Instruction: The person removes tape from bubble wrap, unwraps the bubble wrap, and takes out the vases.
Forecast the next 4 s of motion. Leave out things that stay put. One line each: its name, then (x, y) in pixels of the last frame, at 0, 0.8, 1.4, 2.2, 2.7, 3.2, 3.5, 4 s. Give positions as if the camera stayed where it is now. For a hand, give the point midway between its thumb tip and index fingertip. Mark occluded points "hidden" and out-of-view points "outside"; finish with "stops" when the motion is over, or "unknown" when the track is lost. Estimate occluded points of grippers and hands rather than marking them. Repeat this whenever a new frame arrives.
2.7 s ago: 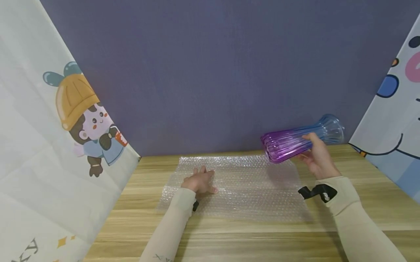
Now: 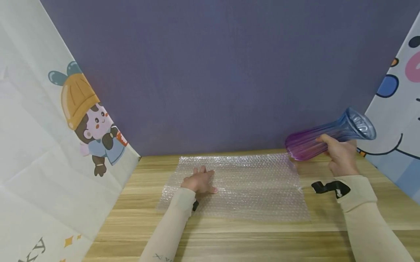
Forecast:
purple and blue glass vase: (327, 137) (330, 139) (330, 141) (329, 144) (330, 145) (329, 145) (325, 144) (321, 142)
right hand: (331, 133) (332, 136) (331, 140) (331, 143) (333, 142) (330, 141) (326, 141) unknown

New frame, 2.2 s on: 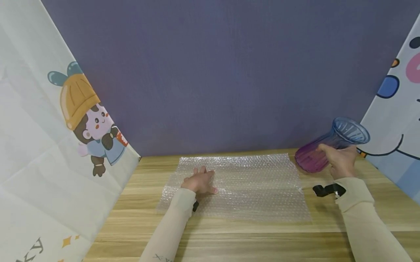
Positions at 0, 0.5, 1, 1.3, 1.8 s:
purple and blue glass vase: (329, 145) (330, 146) (329, 145) (325, 145) (321, 143)

